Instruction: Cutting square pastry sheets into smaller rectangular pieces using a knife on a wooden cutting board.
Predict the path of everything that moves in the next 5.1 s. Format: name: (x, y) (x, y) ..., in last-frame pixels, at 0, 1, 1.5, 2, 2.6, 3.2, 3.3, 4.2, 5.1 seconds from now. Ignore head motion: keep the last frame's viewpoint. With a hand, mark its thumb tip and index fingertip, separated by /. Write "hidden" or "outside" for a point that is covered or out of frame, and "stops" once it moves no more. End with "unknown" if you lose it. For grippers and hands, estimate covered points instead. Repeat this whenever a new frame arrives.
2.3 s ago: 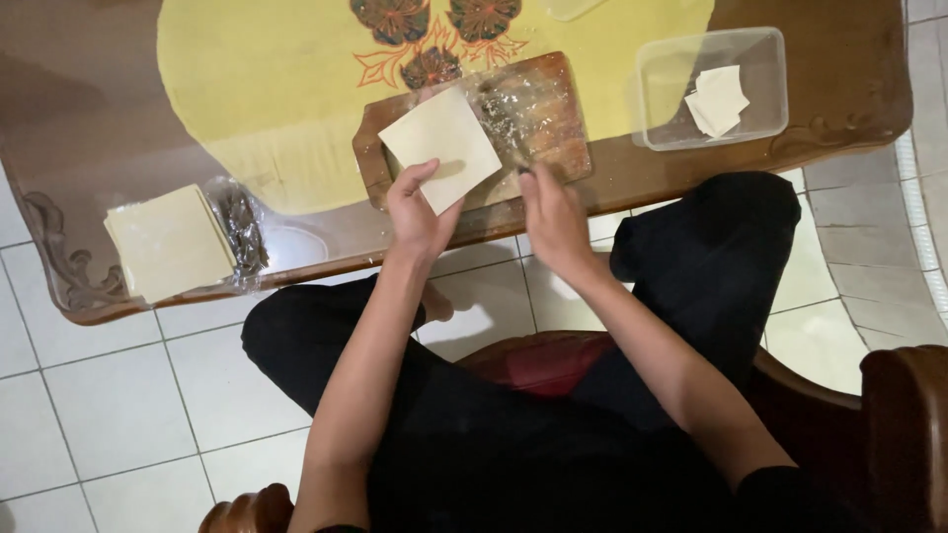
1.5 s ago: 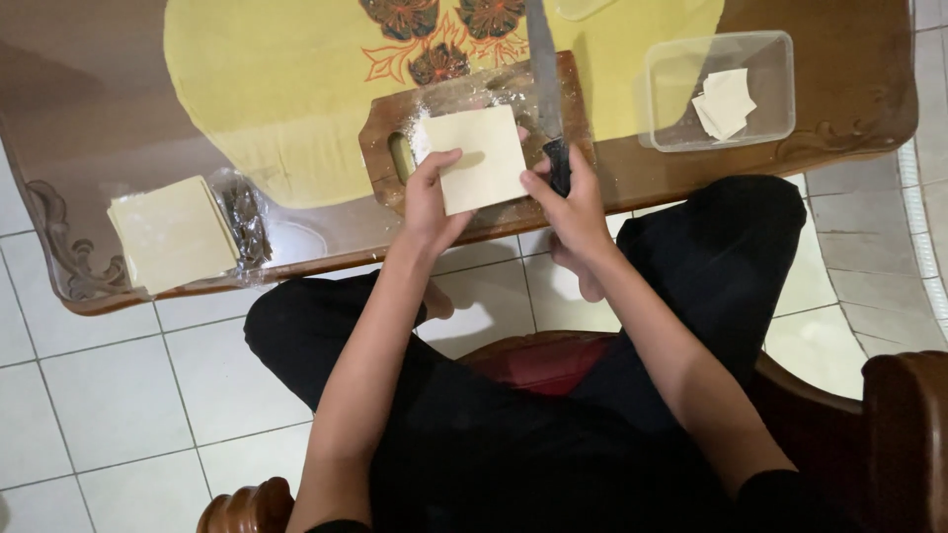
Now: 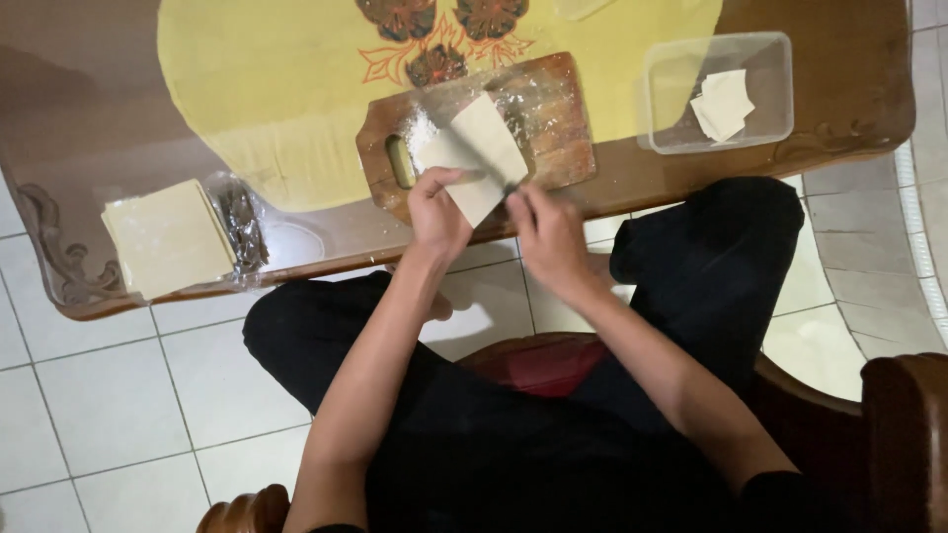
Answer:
square pastry sheet: (472, 157) (473, 158) (475, 160) (489, 168) (477, 154) stops
black-handled kitchen knife: (480, 160) (468, 159) (524, 142) (587, 97) (473, 174) (498, 157) (480, 164) (472, 161) (496, 155)
left hand: (460, 177)/(470, 158) (464, 171)/(482, 151) (458, 144)/(478, 118) (461, 164)/(480, 116) (466, 162)/(492, 125) (476, 158)/(500, 135) (473, 165)/(496, 143) stops
right hand: (508, 197)/(508, 204) (507, 201)/(509, 210) (540, 171)/(530, 187) (533, 179)/(548, 180) (523, 208)/(515, 224) (521, 189)/(522, 206) (518, 197)/(513, 218) (516, 201)/(514, 218) (523, 192)/(518, 207)

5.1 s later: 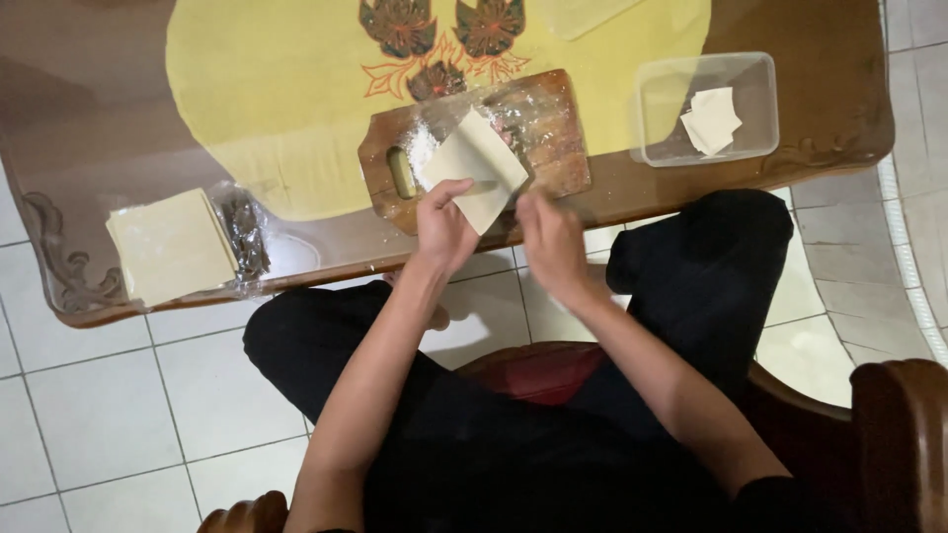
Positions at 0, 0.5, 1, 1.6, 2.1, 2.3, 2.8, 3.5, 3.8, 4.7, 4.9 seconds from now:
black-handled kitchen knife: (493, 167) (506, 157) (474, 166) (485, 165) (498, 144) (473, 173) (506, 147) (498, 145) (497, 146) (507, 128) (538, 115)
left hand: (470, 181)/(487, 161) (468, 179)/(486, 157) (470, 185)/(488, 164) (461, 174)/(479, 151) (463, 176)/(480, 152) (461, 168)/(480, 144) (461, 176)/(477, 152) (464, 175)/(481, 152) (464, 179)/(481, 159) (455, 165)/(469, 141) (474, 155)/(490, 123)
right hand: (519, 203)/(515, 217) (534, 184)/(526, 205) (516, 203)/(510, 223) (515, 200)/(519, 218) (530, 182)/(528, 202) (511, 207)/(515, 228) (536, 186)/(525, 205) (526, 185)/(525, 208) (529, 183)/(527, 205) (514, 192)/(514, 213) (499, 205)/(526, 192)

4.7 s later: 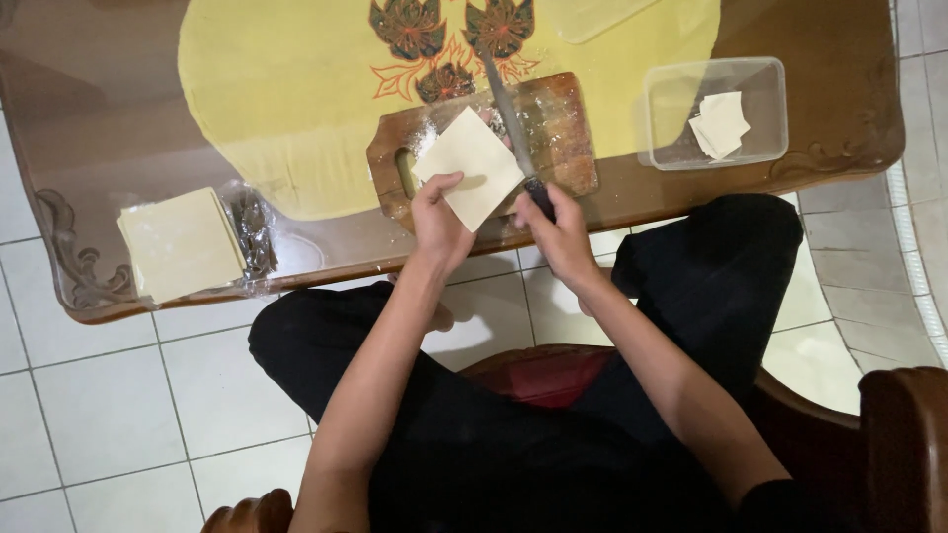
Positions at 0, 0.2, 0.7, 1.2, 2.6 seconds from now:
square pastry sheet: (470, 166) (484, 165) (512, 196) (464, 160) (469, 162)
black-handled kitchen knife: (514, 130) (545, 118) (572, 97) (484, 179) (487, 171)
left hand: (461, 167)/(476, 143) (481, 157)/(497, 126) (505, 196)/(521, 181) (459, 179)/(469, 143) (470, 179)/(484, 152)
right hand: (520, 194)/(520, 215) (505, 207)/(532, 194) (546, 181)/(563, 166) (521, 204)/(523, 226) (515, 207)/(514, 219)

